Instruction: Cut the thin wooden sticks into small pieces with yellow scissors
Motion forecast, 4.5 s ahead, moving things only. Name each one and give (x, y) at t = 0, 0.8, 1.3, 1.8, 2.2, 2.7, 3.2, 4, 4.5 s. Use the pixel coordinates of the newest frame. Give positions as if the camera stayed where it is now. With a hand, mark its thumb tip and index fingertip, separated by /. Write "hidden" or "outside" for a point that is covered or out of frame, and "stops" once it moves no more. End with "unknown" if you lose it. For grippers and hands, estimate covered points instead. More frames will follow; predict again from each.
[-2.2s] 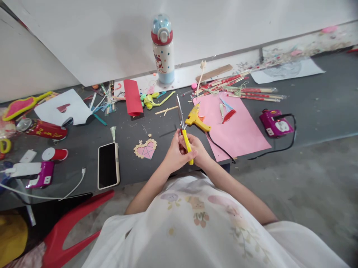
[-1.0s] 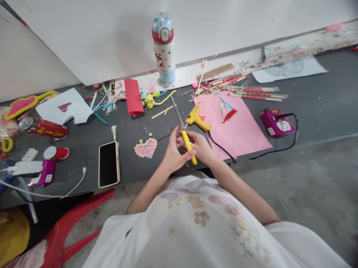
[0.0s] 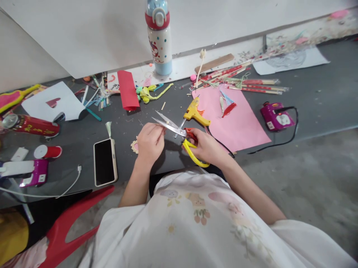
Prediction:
yellow-handled scissors: (184, 136) (184, 134) (183, 128) (184, 126) (183, 126) (182, 128) (182, 137) (182, 140) (181, 141)
long thin wooden stick: (164, 121) (168, 117) (165, 109) (166, 109) (163, 109) (162, 112) hidden hidden hidden
left hand: (162, 131)/(166, 136) (169, 126)/(169, 123) (194, 146)/(184, 126) (194, 145)/(185, 127) (193, 144)/(183, 127) (184, 139)/(180, 125) (162, 129)/(165, 133) (161, 134)/(164, 139) (160, 135)/(165, 138)
right hand: (186, 147)/(186, 138) (181, 142)/(185, 143) (177, 135)/(178, 135) (177, 137)/(179, 136) (176, 138)/(179, 137) (179, 136)/(180, 137) (184, 149)/(187, 144) (179, 154)/(187, 147) (177, 156)/(185, 146)

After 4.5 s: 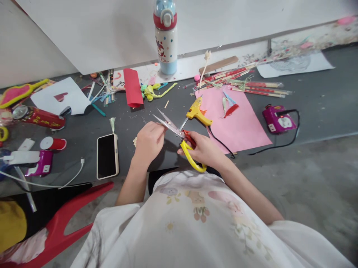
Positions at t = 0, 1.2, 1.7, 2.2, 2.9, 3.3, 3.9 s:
yellow-handled scissors: (182, 138) hidden hidden (186, 126) (188, 134) (186, 131) (187, 122)
long thin wooden stick: hidden hidden hidden (167, 110) (171, 123) hidden hidden

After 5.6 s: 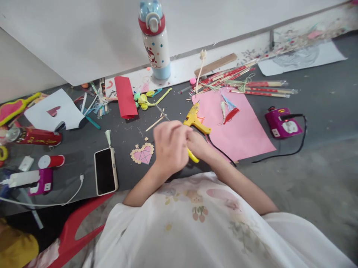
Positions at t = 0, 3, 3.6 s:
yellow-handled scissors: hidden (190, 153) (185, 139)
left hand: (183, 137)/(188, 129) (184, 140)/(187, 136) (165, 138)/(167, 142)

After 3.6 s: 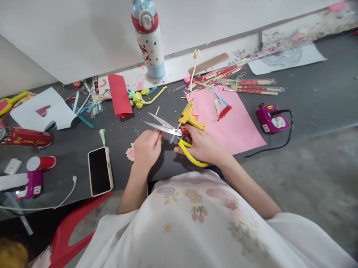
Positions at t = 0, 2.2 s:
yellow-handled scissors: (180, 136) (188, 154)
left hand: (160, 135)/(163, 139) (181, 135)/(183, 132)
right hand: (176, 149)/(183, 134) (175, 141)/(180, 141)

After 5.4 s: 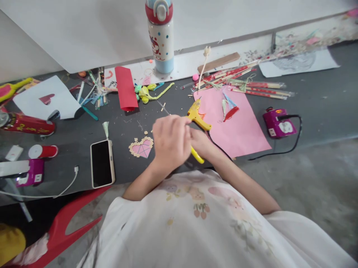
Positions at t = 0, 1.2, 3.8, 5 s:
yellow-handled scissors: (193, 150) (191, 134) (189, 140) (189, 135)
left hand: (186, 131)/(189, 123) (168, 135)/(171, 139) (181, 127)/(184, 121) (170, 131)/(172, 137)
right hand: (177, 137)/(184, 139) (185, 150)/(192, 133) (179, 135)/(185, 137) (185, 151)/(191, 134)

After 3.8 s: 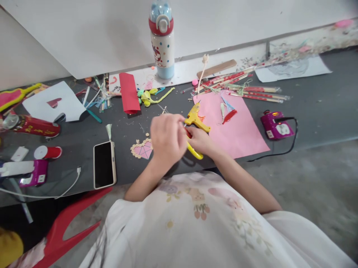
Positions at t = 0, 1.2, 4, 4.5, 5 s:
left hand: (181, 127)/(184, 122) (171, 131)/(172, 138) (181, 132)/(186, 127) (170, 134)/(172, 132) (169, 134)/(172, 138)
right hand: (180, 136)/(185, 139) (185, 150)/(191, 135) (181, 137)/(188, 138) (187, 145)/(192, 133) (186, 149)/(192, 133)

